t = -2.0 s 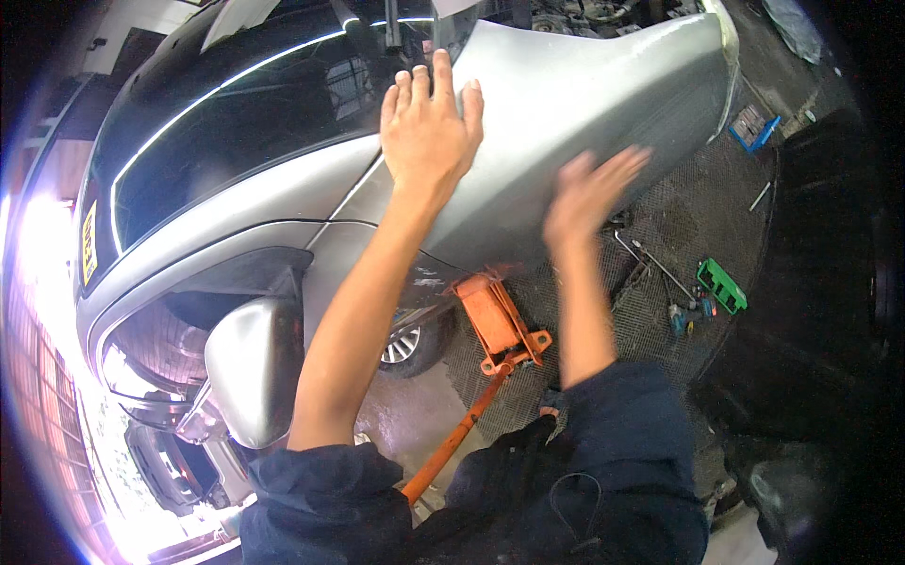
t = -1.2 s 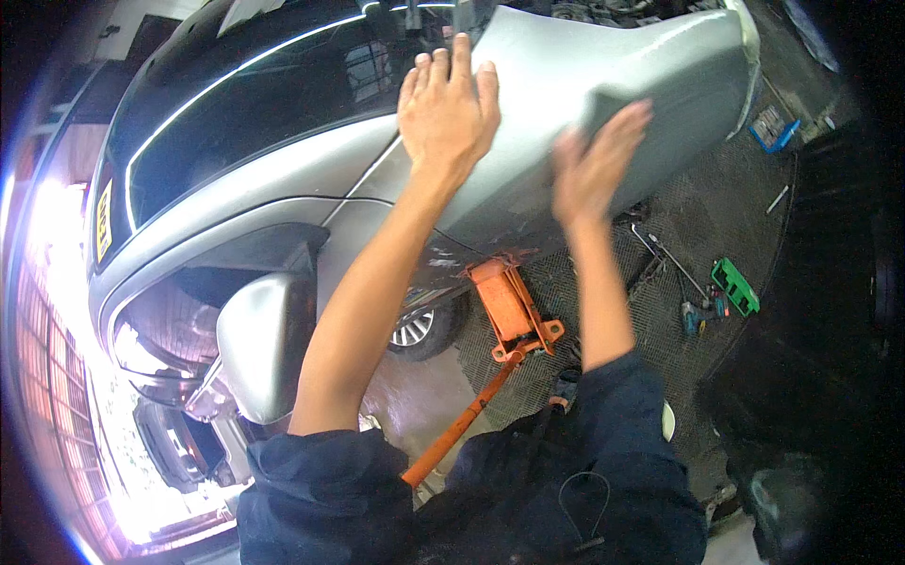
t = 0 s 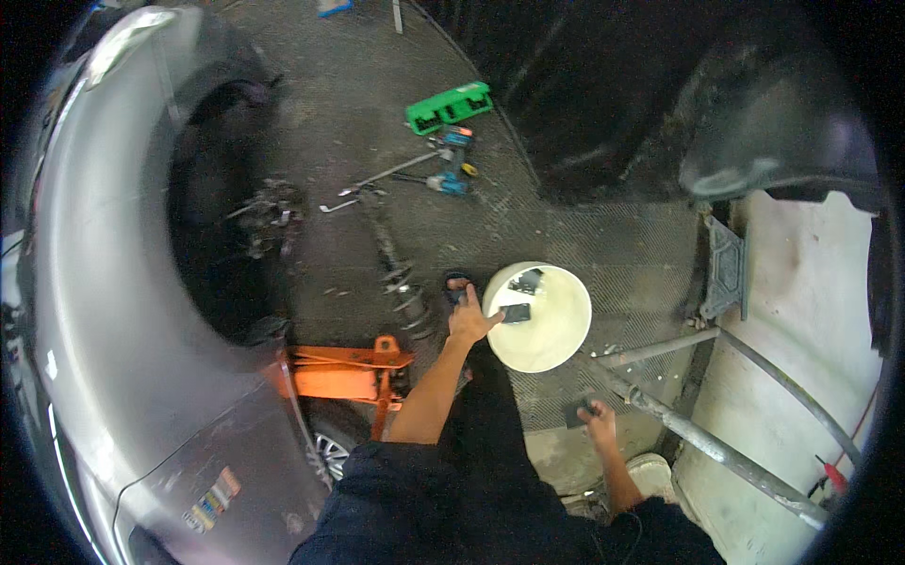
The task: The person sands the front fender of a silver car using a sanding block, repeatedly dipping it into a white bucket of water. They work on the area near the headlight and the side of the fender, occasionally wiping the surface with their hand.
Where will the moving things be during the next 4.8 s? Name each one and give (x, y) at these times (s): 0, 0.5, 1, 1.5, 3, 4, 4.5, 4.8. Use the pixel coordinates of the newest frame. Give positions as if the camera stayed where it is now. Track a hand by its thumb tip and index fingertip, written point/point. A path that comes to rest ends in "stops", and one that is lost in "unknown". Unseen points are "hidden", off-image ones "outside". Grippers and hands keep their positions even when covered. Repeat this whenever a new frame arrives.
white plastic bucket: (537, 316) (570, 325) (711, 345) (765, 308) (205, 1) outside hidden outside
dark grey sandpaper piece: (578, 412) (577, 453) hidden hidden (698, 123) outside outside outside
left hand: (502, 313)/(468, 282) (515, 323)/(509, 289) (572, 336)/(556, 279) (622, 285)/(614, 219) (214, 133)/(219, 119) outside outside outside
right hand: (577, 412)/(583, 408) (578, 456)/(582, 450) (570, 422)/(568, 411) (642, 309)/(637, 300) (694, 56)/(642, 76) outside outside/(299, 2) outside

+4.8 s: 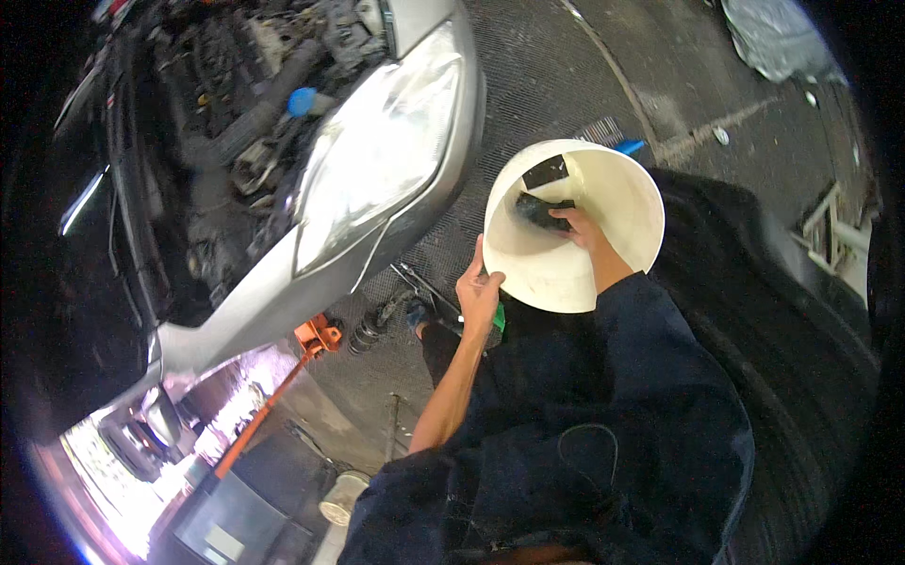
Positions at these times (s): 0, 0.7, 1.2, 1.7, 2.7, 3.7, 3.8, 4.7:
white plastic bucket: (573, 226) (559, 205) (543, 205) (535, 208) stops
dark grey sandpaper piece: (546, 213) (531, 196) (546, 217) (546, 202) (331, 208) (371, 174) (322, 212) (418, 125)
left hand: (498, 278)/(481, 242) (495, 245)/(485, 221) (498, 211)/(497, 191) (467, 285)/(469, 277) (208, 291)/(210, 288) stops
right hand: (549, 211)/(550, 204) (534, 195)/(536, 184) (546, 213)/(546, 206) (546, 202)/(549, 191) (326, 229)/(341, 187) (353, 174)/(360, 148) (327, 240)/(326, 212) (395, 130)/(422, 107)

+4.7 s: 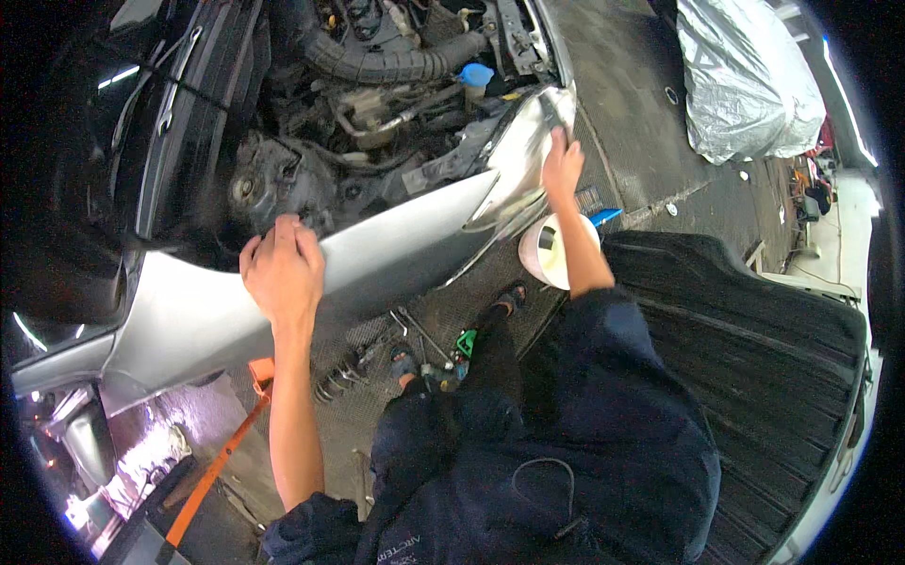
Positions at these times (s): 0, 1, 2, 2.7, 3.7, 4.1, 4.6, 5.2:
dark grey sandpaper piece: (559, 138) (569, 118) (567, 119) (574, 117) (517, 143) (523, 142) (567, 111) (554, 131)
left hand: (295, 223)/(293, 219) (293, 226)/(292, 220) (294, 224)/(293, 218) (294, 227)/(294, 222) (279, 236)/(278, 230) (276, 239)/(277, 231) (281, 237)/(281, 229) (279, 233)/(280, 224)
right hand: (547, 134)/(557, 128) (554, 117)/(569, 106) (553, 121)/(567, 104) (567, 118)/(573, 108) (498, 157)/(525, 132) (529, 159)/(528, 140) (569, 109)/(559, 120) (555, 139)/(546, 135)

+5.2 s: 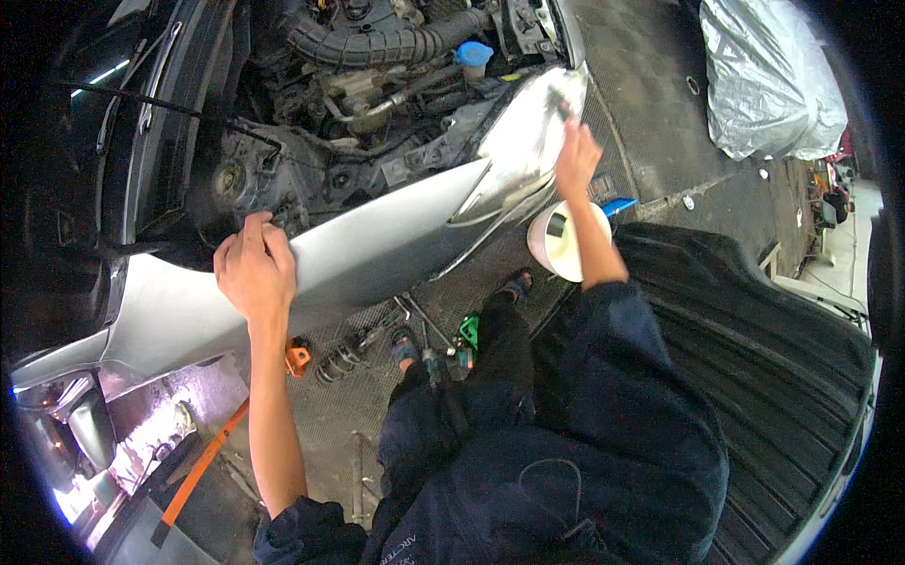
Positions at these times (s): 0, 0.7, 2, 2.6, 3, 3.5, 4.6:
dark grey sandpaper piece: (568, 119) (560, 120) (538, 115) (578, 95) (577, 101) (534, 103) (553, 98)
left hand: (264, 226)/(266, 216) (257, 229)/(260, 217) (251, 230)/(251, 219) (253, 233)/(254, 221) (255, 238)/(256, 225) (244, 243)/(244, 229) (246, 239)/(246, 227)
right hand: (568, 127)/(560, 122) (563, 129)/(549, 118) (533, 129)/(547, 94) (564, 104)/(562, 96) (572, 104)/(577, 97) (526, 114)/(535, 95) (535, 103)/(555, 83)

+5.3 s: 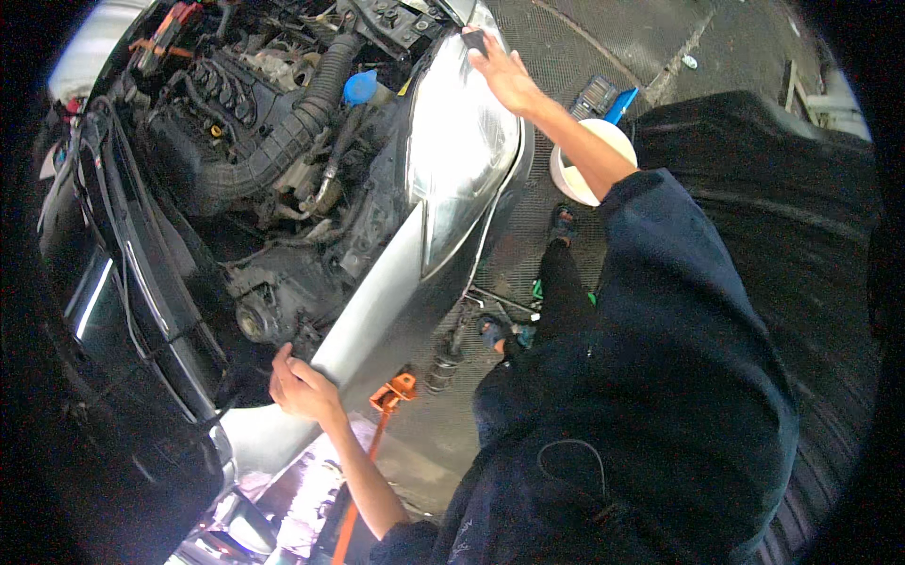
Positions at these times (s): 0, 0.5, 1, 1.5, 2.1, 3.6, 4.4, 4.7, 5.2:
dark grey sandpaper piece: (477, 44) (411, 124) (540, 29) (498, 33) (466, 133) (497, 98) (464, 168) (463, 78) (440, 222)
right hand: (468, 59)/(471, 36) (424, 172)/(403, 122) (528, 26)/(533, 16) (483, 32)/(497, 30) (468, 133)/(458, 118) (485, 107)/(487, 94) (470, 152)/(472, 121) (449, 88)/(466, 65) (440, 237)/(442, 215)

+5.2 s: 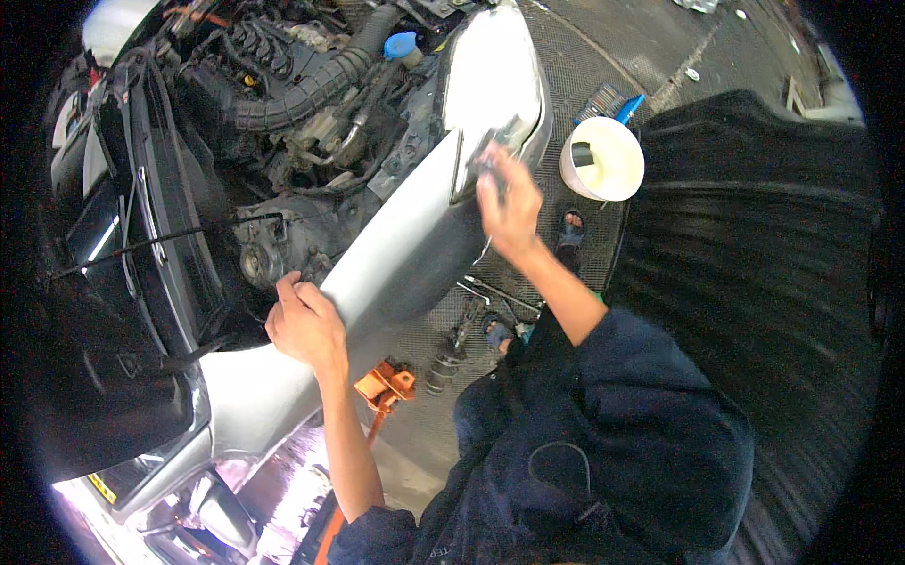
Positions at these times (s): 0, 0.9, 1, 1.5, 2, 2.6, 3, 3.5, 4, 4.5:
white plastic bucket: (601, 160) (601, 160) (601, 160) (601, 160) (601, 160) (601, 160) (601, 160) (601, 160) (603, 181) (604, 168)
dark grey sandpaper piece: (488, 160) (550, 135) (523, 152) (458, 168) (546, 105) (590, 207) (579, 213) (616, 181) (588, 200) (581, 162)
left hand: (297, 285)/(294, 274) (294, 272)/(294, 261) (286, 279)/(286, 267) (289, 276)/(288, 263) (289, 275)/(287, 263) (282, 285)/(282, 271) (320, 289)/(304, 278) (583, 192)/(552, 191) (570, 213)/(565, 209) (576, 202)/(567, 196)
right hand: (485, 176)/(490, 153) (548, 136)/(552, 128) (522, 158)/(542, 141) (441, 202)/(466, 172) (547, 108)/(545, 110) (605, 196)/(594, 201) (587, 214)/(588, 207) (622, 181)/(626, 180) (559, 181)/(570, 181) (585, 176)/(582, 180)

